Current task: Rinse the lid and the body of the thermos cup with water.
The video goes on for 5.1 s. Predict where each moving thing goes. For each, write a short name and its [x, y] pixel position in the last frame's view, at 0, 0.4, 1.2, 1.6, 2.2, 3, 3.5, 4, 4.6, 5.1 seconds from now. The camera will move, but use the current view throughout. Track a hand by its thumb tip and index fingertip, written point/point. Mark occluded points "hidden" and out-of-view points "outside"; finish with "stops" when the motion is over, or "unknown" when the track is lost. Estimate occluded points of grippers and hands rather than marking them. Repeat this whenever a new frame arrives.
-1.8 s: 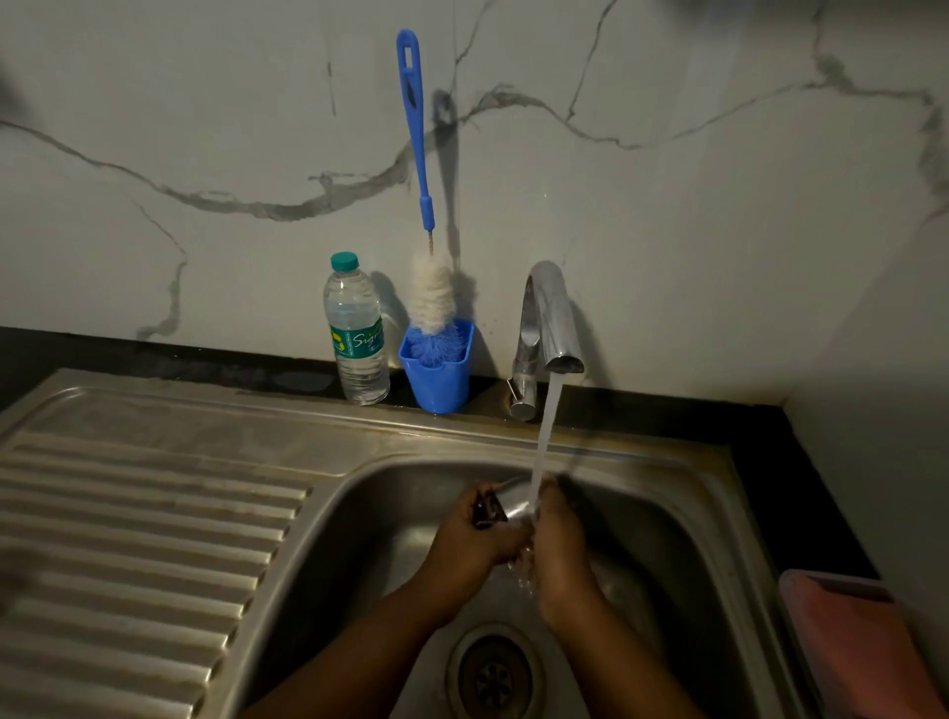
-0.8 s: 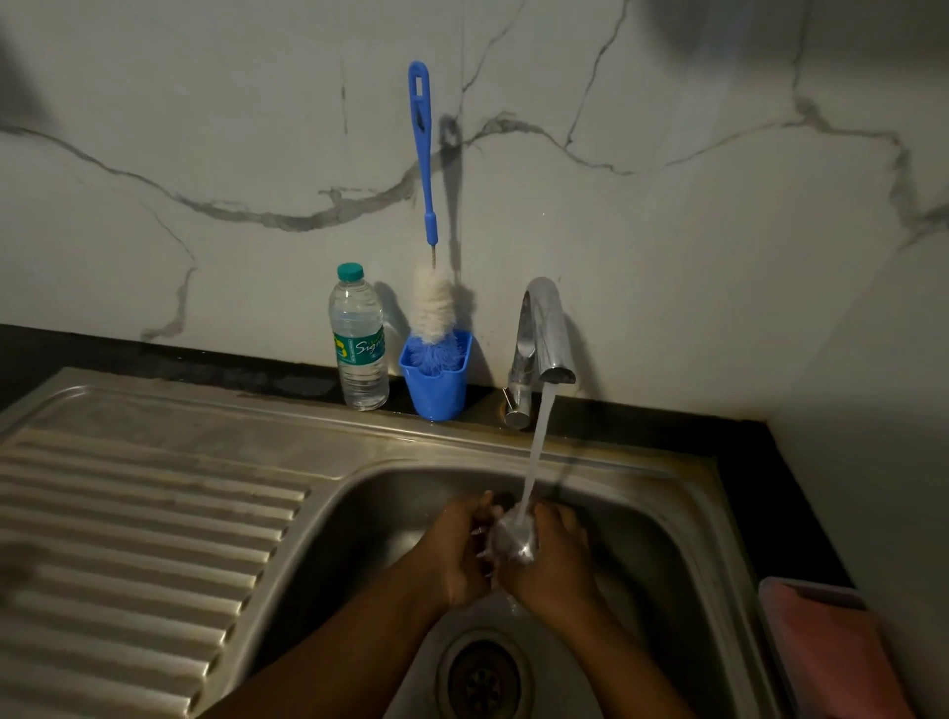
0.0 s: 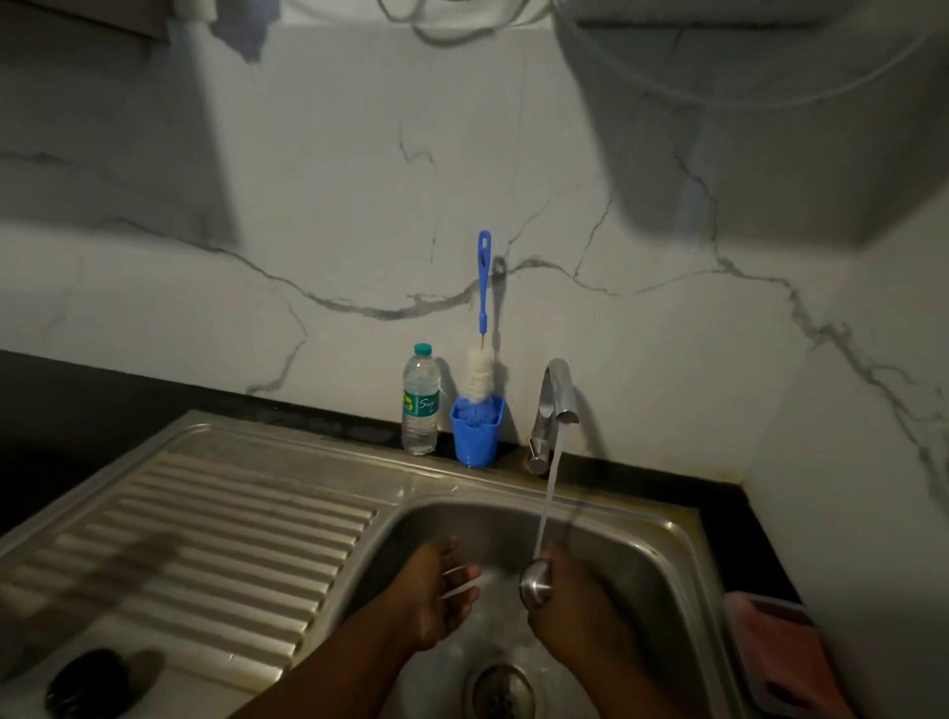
steel thermos cup lid: [537, 584] [525, 595] [171, 708] stops
black thermos stopper: [87, 686] [87, 686] [94, 683] [155, 602] [507, 584] [521, 533] [537, 553] [520, 538] [543, 551] [538, 554]
left hand: [461, 540]/[477, 561] [410, 574]/[422, 587] [124, 693]/[128, 608] [176, 631]/[174, 561] [519, 561]/[521, 576] [539, 542]/[548, 543] [526, 538]/[552, 546] [510, 509]/[540, 535] [543, 513]/[565, 535] [551, 555]/[558, 539]
right hand: [526, 601]/[537, 552] [502, 625]/[523, 552] outside/[172, 685] [213, 688]/[285, 627] [562, 592]/[554, 605] [535, 509]/[543, 514] [559, 516]/[539, 530] [521, 517]/[529, 522] [533, 554]/[535, 523] [523, 561]/[526, 527]

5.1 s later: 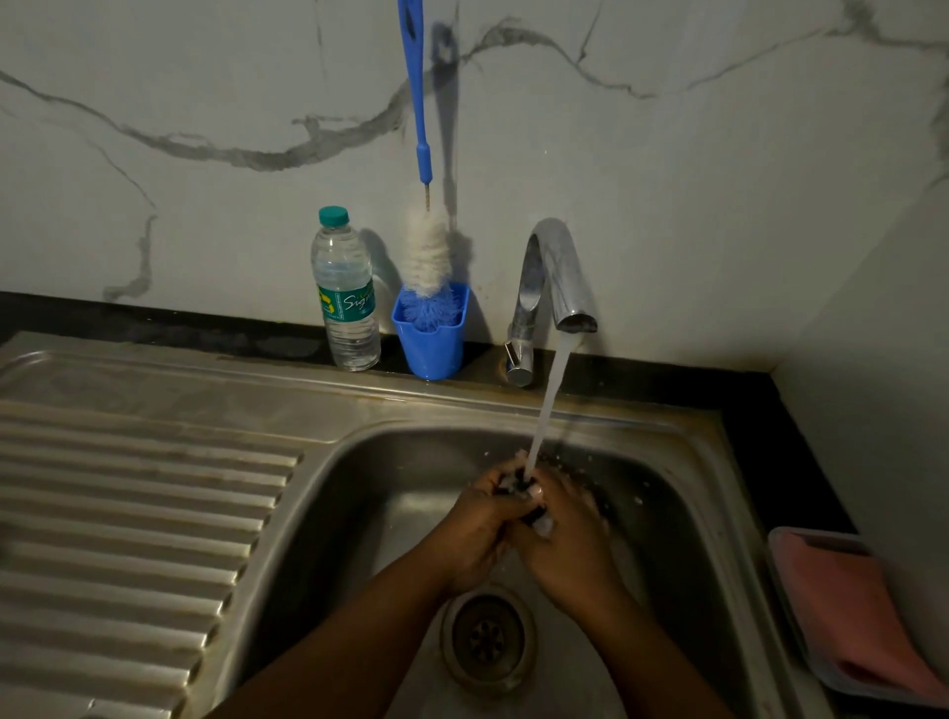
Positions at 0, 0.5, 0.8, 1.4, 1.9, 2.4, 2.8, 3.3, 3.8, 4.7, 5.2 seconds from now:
black thermos stopper: [525, 497] [535, 502] [533, 509] [507, 496] [503, 489] [538, 487] [510, 465] [631, 413] [605, 707] outside outside
left hand: [543, 498]/[550, 474] [525, 464]/[567, 497] [523, 473]/[553, 499] [505, 470]/[544, 487] [503, 455]/[540, 469] [554, 516]/[540, 452] [518, 506]/[461, 389] [441, 587]/[445, 527] outside outside outside
right hand: [506, 506]/[507, 462] [507, 488]/[517, 479] [544, 437]/[515, 459] [509, 527]/[530, 457] [509, 543]/[507, 483] [538, 525]/[565, 458] [478, 526]/[486, 465] [544, 515]/[629, 400] outside/[620, 707] outside outside

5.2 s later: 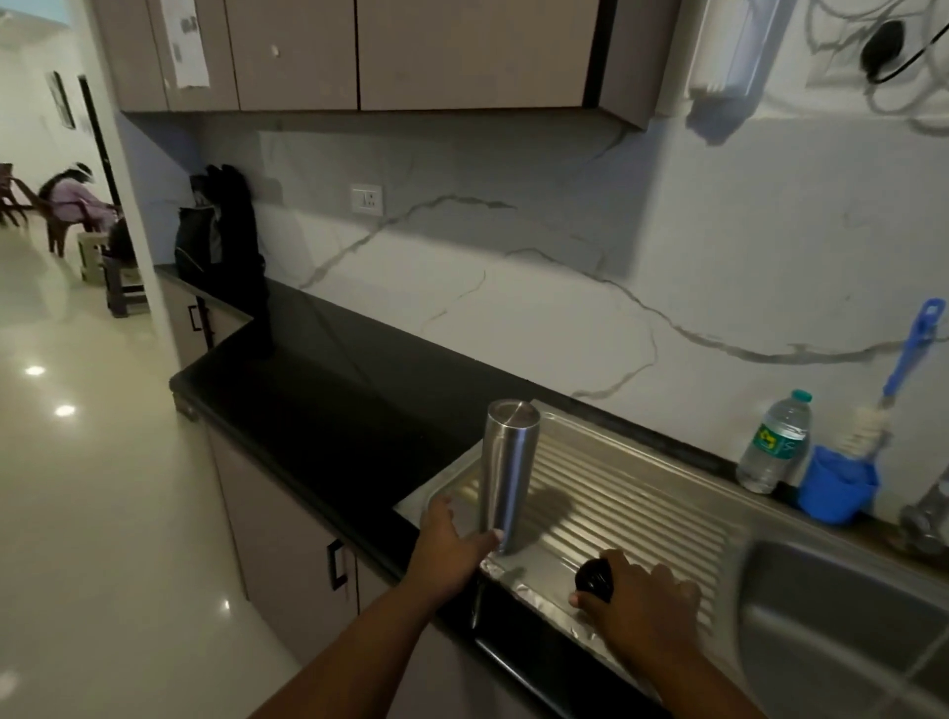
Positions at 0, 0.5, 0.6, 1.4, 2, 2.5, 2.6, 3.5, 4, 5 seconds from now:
black thermos stopper: [595, 578] [573, 580] [574, 579] [564, 577] [564, 577] hidden hidden hidden hidden hidden
steel thermos body: [507, 474] [505, 470] [505, 468] [775, 465] outside outside outside outside outside outside
left hand: [503, 535]/[455, 495] [521, 527]/[474, 463] [527, 520]/[483, 456] [844, 481]/[753, 445] outside outside outside outside/[941, 616] outside [932, 591]/outside
right hand: [570, 586]/[599, 560] [542, 580]/[575, 546] [543, 571]/[585, 533] [881, 551]/[827, 587] outside outside outside outside outside [939, 593]/outside

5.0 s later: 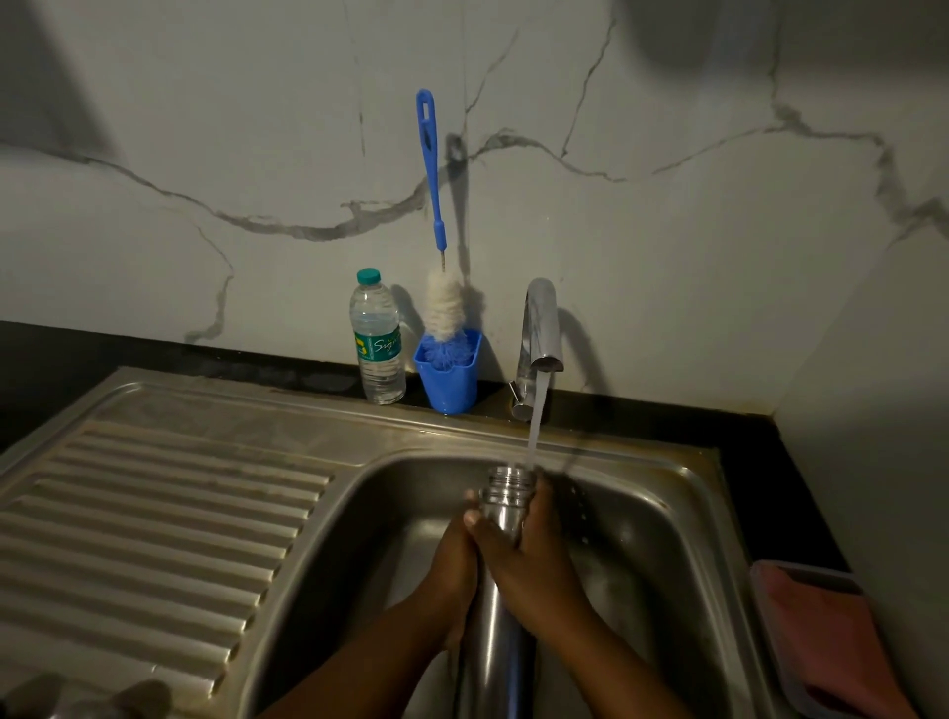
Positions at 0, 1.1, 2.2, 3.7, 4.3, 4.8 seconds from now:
steel thermos body: [500, 600] [509, 589] [497, 520] [528, 540] [488, 486] [465, 483]
left hand: [481, 494]/[532, 517] [538, 574]/[509, 548] [514, 460]/[511, 471] [510, 459]/[523, 454] [524, 470]/[494, 467] [468, 452]/[464, 452]
right hand: [472, 504]/[524, 461] [488, 490]/[532, 462] [477, 551]/[530, 484] [517, 419]/[501, 443] [530, 459]/[517, 475] [525, 494]/[526, 485]

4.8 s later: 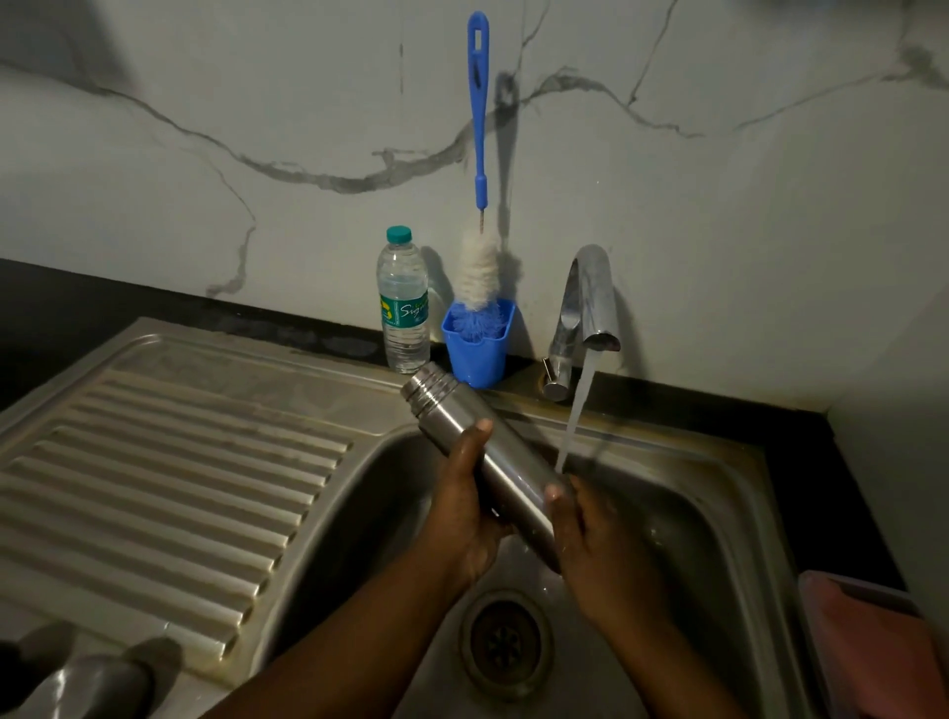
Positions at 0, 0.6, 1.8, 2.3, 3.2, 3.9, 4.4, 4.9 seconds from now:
steel thermos body: [492, 464] [507, 473] [544, 516] [537, 493] [509, 462] [507, 480] [523, 470] [569, 504]
left hand: [499, 431]/[492, 431] [472, 402]/[498, 427] [534, 434]/[526, 432] [509, 414]/[511, 428] [524, 423]/[505, 438] [475, 420]/[486, 428] [515, 430]/[527, 442] [505, 480]/[550, 505]
right hand: [557, 480]/[556, 470] [563, 460]/[545, 487] [552, 455]/[544, 451] [530, 448]/[523, 420] [532, 514]/[571, 433] [525, 567]/[579, 473] [513, 529]/[559, 442] [615, 501]/[681, 466]

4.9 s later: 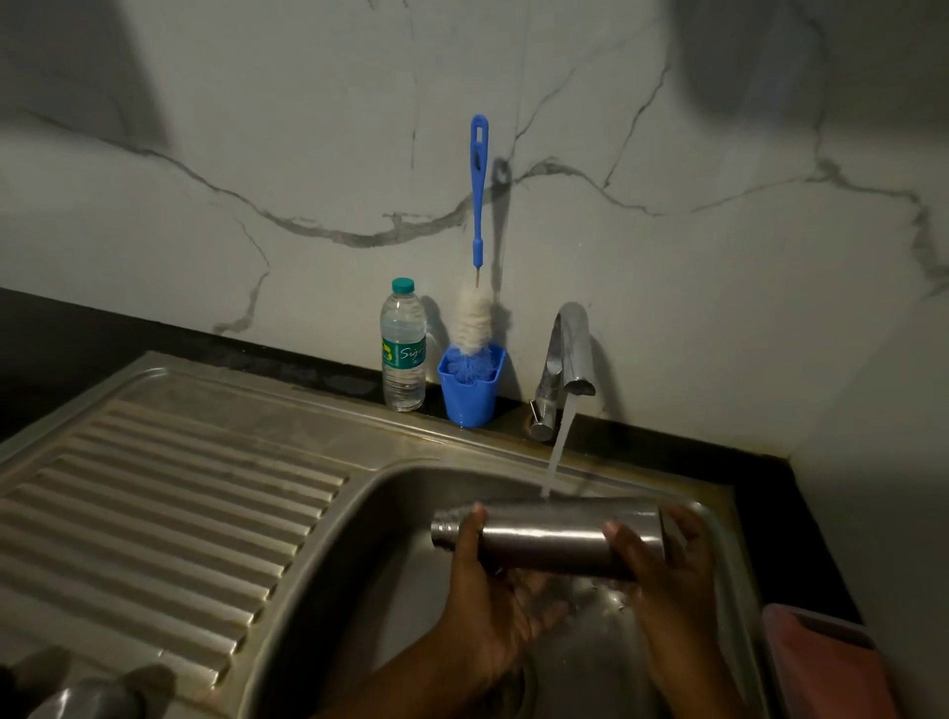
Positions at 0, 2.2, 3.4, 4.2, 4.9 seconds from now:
steel thermos body: [552, 537] [531, 560] outside outside outside
left hand: [493, 512]/[534, 538] [550, 595]/[527, 482] outside outside [79, 693]/[171, 469]
right hand: [594, 533]/[653, 502] [502, 526]/[560, 468] outside outside [204, 563]/[319, 487]

